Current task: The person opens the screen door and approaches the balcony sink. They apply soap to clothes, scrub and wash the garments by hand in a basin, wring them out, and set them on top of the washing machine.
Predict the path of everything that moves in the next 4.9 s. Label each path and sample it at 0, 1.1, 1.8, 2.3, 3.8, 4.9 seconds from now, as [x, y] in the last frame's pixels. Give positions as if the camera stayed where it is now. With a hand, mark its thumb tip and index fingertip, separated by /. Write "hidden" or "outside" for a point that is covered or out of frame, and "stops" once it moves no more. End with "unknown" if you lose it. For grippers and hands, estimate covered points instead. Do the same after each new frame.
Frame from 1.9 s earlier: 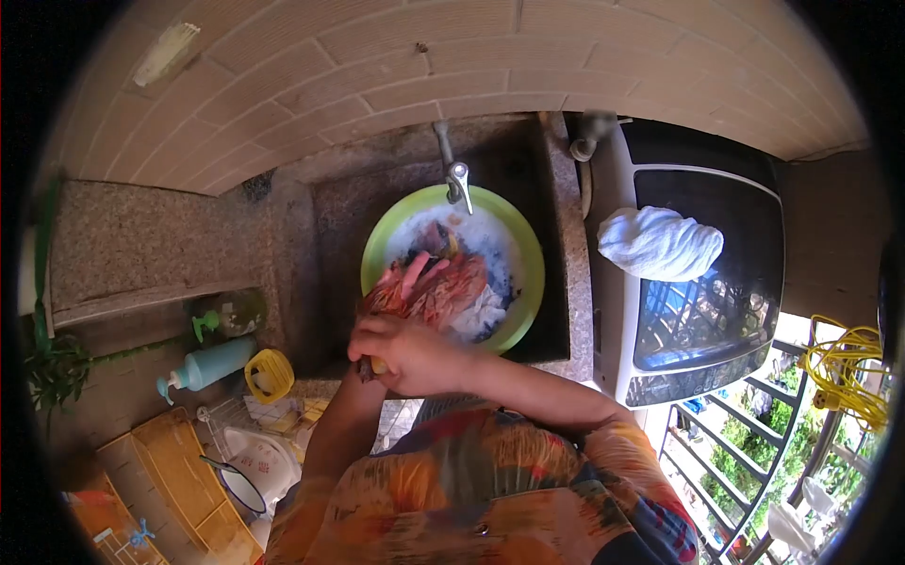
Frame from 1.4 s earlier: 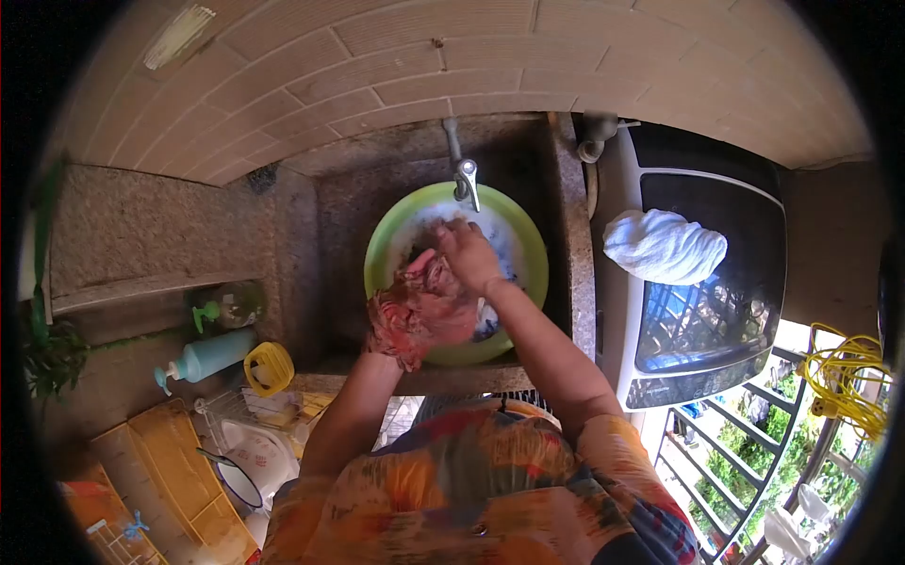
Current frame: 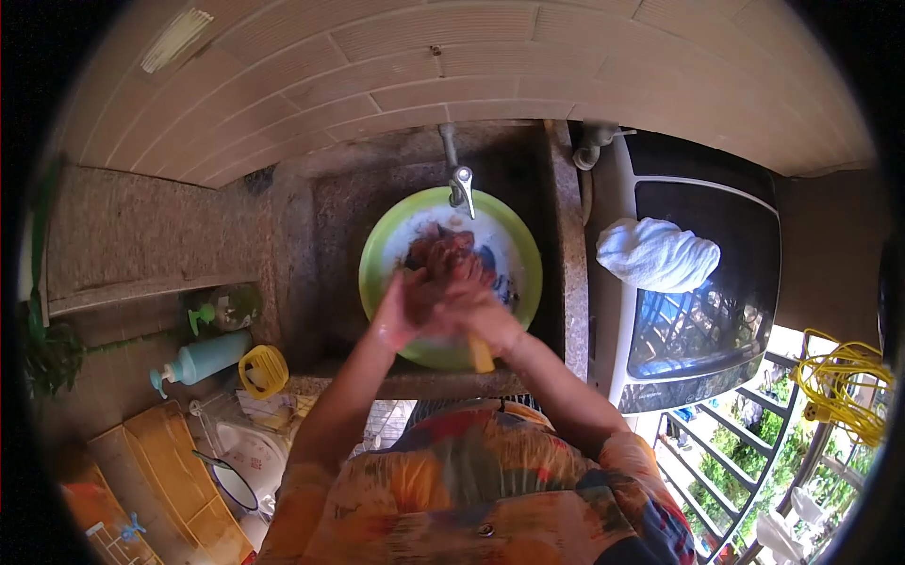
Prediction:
red-orange patterned garment: [443, 268] [438, 268] [399, 296] [437, 289] [439, 293] [455, 295]
yellow soap bar: [481, 353] [290, 357] [264, 370] stops
left hand: [401, 271]/[432, 270] [423, 289]/[427, 273] [387, 310]/[395, 291] [393, 249]/[423, 241] [374, 262]/[391, 268] [439, 261]/[437, 244]
right hand: [441, 310]/[442, 306] [281, 361]/[261, 356] [297, 359]/[284, 340] [479, 252]/[461, 258] [467, 266]/[450, 262] [448, 239]/[456, 244]

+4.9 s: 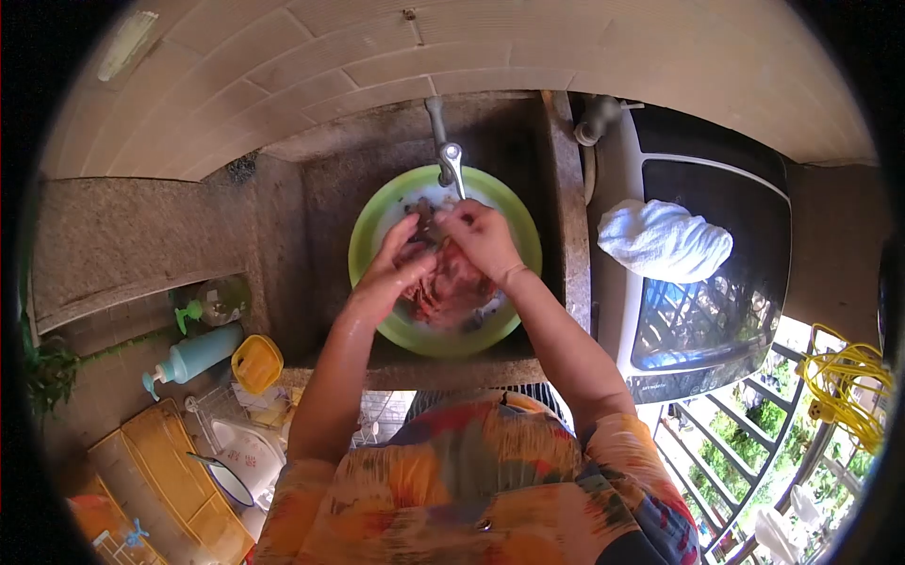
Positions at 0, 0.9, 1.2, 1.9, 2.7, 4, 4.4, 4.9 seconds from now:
red-orange patterned garment: [447, 282] [431, 268] [463, 255] [438, 241] [426, 244] [428, 262] [449, 258] [429, 259]
left hand: [427, 247]/[427, 228] [403, 246]/[438, 234] [423, 246]/[446, 242] [407, 254]/[400, 246] [412, 237]/[438, 226] [402, 233]/[433, 229] [400, 237]/[423, 229] [410, 256]/[410, 246]
right hand: [438, 222]/[448, 227] [379, 312]/[371, 298] [409, 249]/[410, 247] [467, 248]/[479, 221] [385, 296]/[389, 279] [389, 318]/[386, 300] [384, 256]/[389, 249] [458, 251]/[471, 226]

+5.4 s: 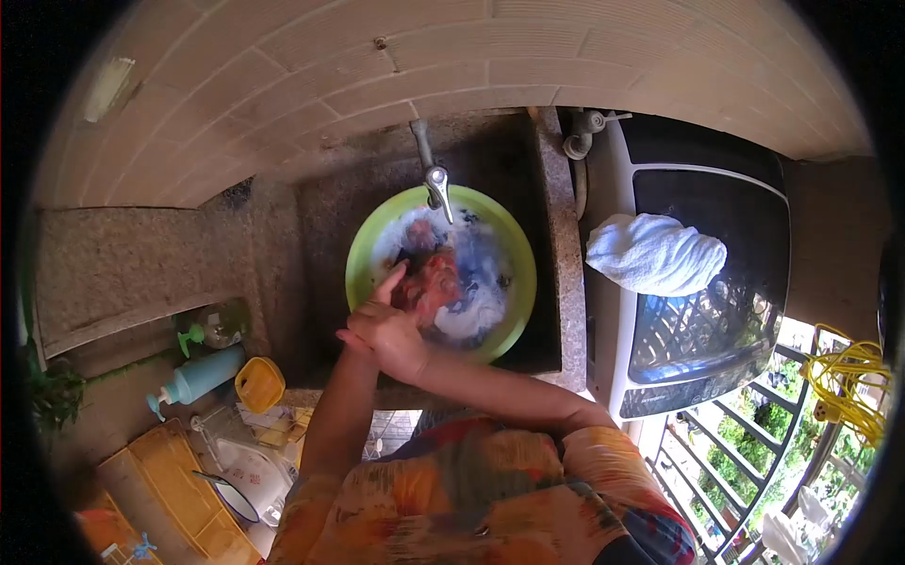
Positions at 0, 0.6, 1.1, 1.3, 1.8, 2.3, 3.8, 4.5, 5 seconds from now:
red-orange patterned garment: [427, 287] [409, 297] [398, 265] [418, 267] [433, 266] [410, 287] [408, 280] [412, 293] [621, 339]
left hand: [404, 281]/[418, 258] [366, 265]/[387, 259] [248, 258]/[260, 238] [305, 262]/[325, 252] [389, 273]/[389, 267] [383, 275]/[413, 268] [389, 260]/[412, 250] [401, 273]/[421, 272] [576, 366]/[604, 315]
right hand: [358, 331]/[362, 326] [453, 262]/[445, 242] [493, 267]/[497, 259] [479, 308]/[471, 288] [459, 259]/[457, 244] [365, 348]/[366, 328] [365, 347]/[365, 331] [407, 269]/[413, 275] [701, 357]/[677, 330]

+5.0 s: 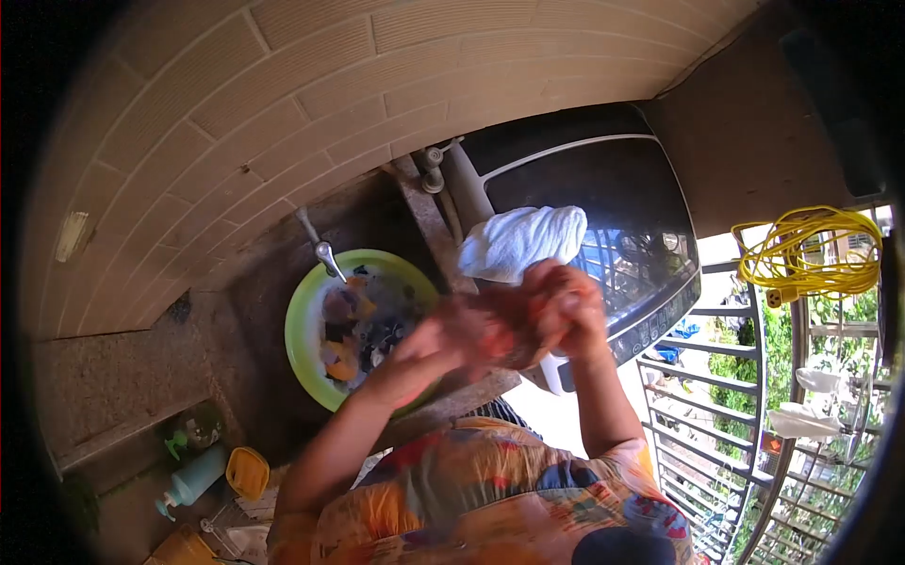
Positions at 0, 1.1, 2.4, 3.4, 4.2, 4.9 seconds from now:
red-orange patterned garment: [506, 322] [574, 293] stops
yellow soap bar: [247, 472] [247, 472] [247, 472] [247, 472] [244, 472] [343, 357]
lavender, orange and black garment: [344, 332] [331, 338] [221, 365] [320, 390] [315, 384] [320, 372]
left hand: [458, 355]/[476, 309] [363, 376]/[355, 359] [190, 383]/[185, 347] [321, 370]/[336, 356] [338, 382]/[349, 368] [315, 367]/[329, 353]
right hand: [567, 306]/[541, 294] [387, 354]/[378, 334] [322, 334]/[310, 312] [364, 342]/[354, 322] [249, 484]/[235, 488] [331, 365]/[327, 344]

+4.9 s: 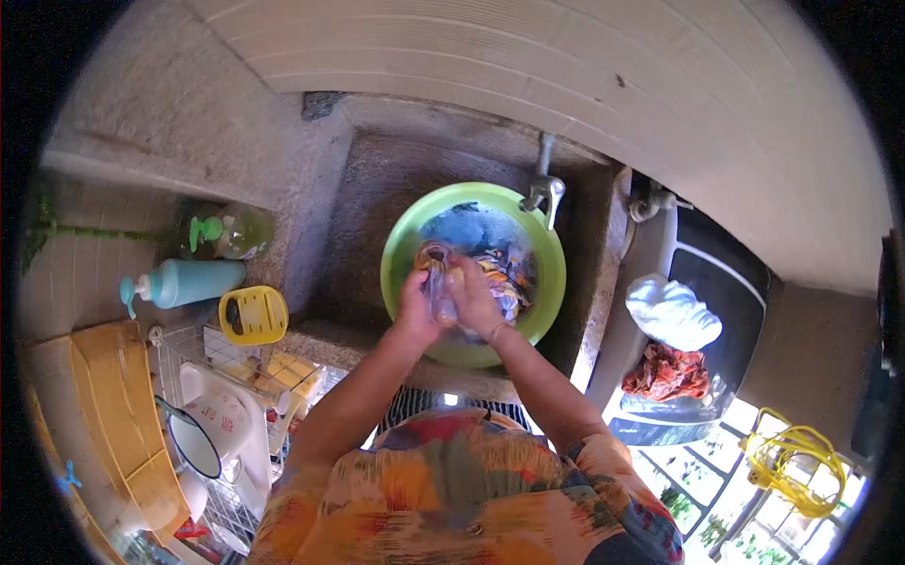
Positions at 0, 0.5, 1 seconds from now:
lavender, orange and black garment: [474, 287] [492, 299] [490, 300]
left hand: [423, 269]/[445, 267] [479, 272]/[497, 287] [469, 258]/[489, 259]
right hand: [445, 280]/[452, 258] [494, 284]/[489, 265] [466, 279]/[478, 253]

